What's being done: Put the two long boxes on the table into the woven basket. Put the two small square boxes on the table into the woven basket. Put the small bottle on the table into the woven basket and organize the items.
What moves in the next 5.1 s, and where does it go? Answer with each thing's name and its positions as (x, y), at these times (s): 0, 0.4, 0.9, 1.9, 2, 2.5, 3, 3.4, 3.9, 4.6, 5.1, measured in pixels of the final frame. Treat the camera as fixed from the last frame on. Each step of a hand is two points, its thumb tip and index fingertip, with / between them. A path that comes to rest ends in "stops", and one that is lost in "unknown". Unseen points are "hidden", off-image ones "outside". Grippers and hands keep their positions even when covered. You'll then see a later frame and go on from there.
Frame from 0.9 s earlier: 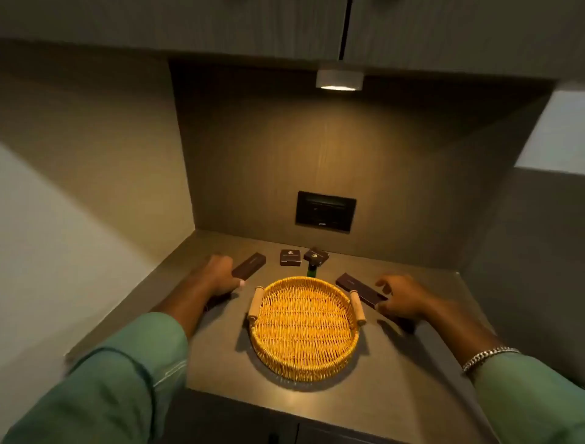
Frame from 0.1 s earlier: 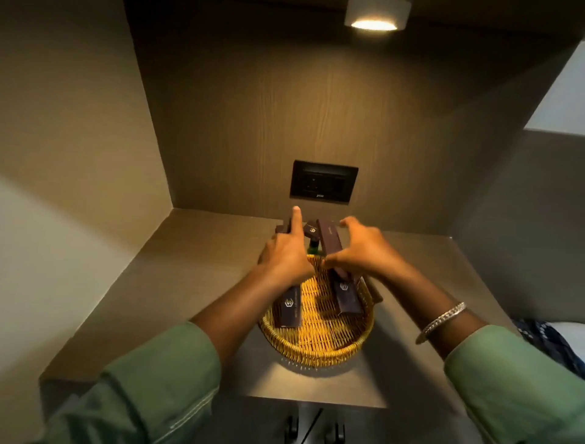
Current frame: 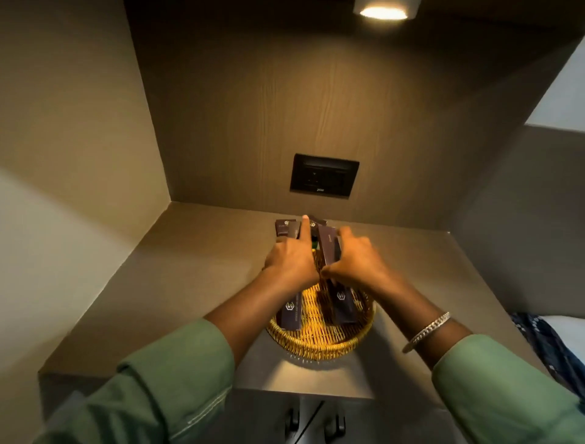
small square brown box: (286, 228) (286, 228) (291, 223) (319, 257) (313, 265) (312, 286) (310, 285) (308, 290) stops
small square brown box: (316, 223) (316, 223) (313, 223) (313, 222) (317, 224) (322, 307) (311, 310) (311, 320) (317, 323) stops
small green bottle with black cap: (314, 244) (314, 244) (314, 244) (314, 244) (314, 244) (314, 244) (314, 244) (314, 244) (315, 240) (310, 255) (314, 269)
left hand: (314, 277)/(303, 215) (303, 274)/(294, 237) (303, 224)/(283, 194) (316, 264)/(316, 247) (315, 270)/(310, 256) (319, 295)/(315, 277) (310, 294)/(318, 277) (308, 290)/(316, 276) (312, 254)/(313, 243) (336, 316)/(325, 304) (290, 264)/(286, 255)
right hand: (321, 274)/(335, 237) (323, 284)/(340, 254) (324, 219)/(317, 204) (316, 233)/(314, 222) (320, 230)/(321, 219) (316, 323)/(331, 305) (298, 316)/(316, 311) (302, 327)/(311, 314) (319, 245)/(316, 231) (311, 254)/(306, 250) (312, 275)/(306, 264)

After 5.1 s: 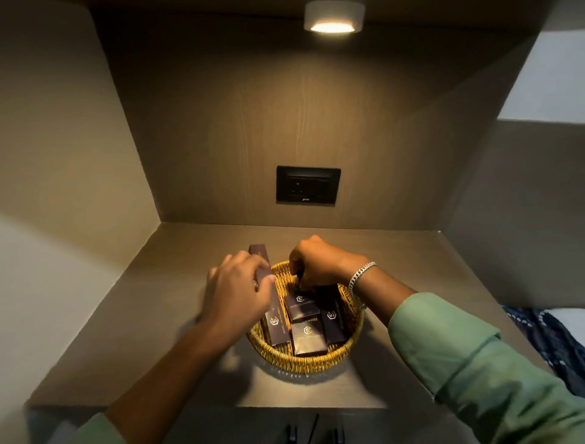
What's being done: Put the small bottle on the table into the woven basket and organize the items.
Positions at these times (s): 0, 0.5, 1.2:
round woven basket with handles: (305, 317) (304, 315) (293, 299)
left hand: (273, 274)/(269, 266) (257, 297)/(254, 283) (244, 290)/(240, 271)
right hand: (299, 285)/(293, 274) (309, 263)/(313, 239) (342, 284)/(342, 293)

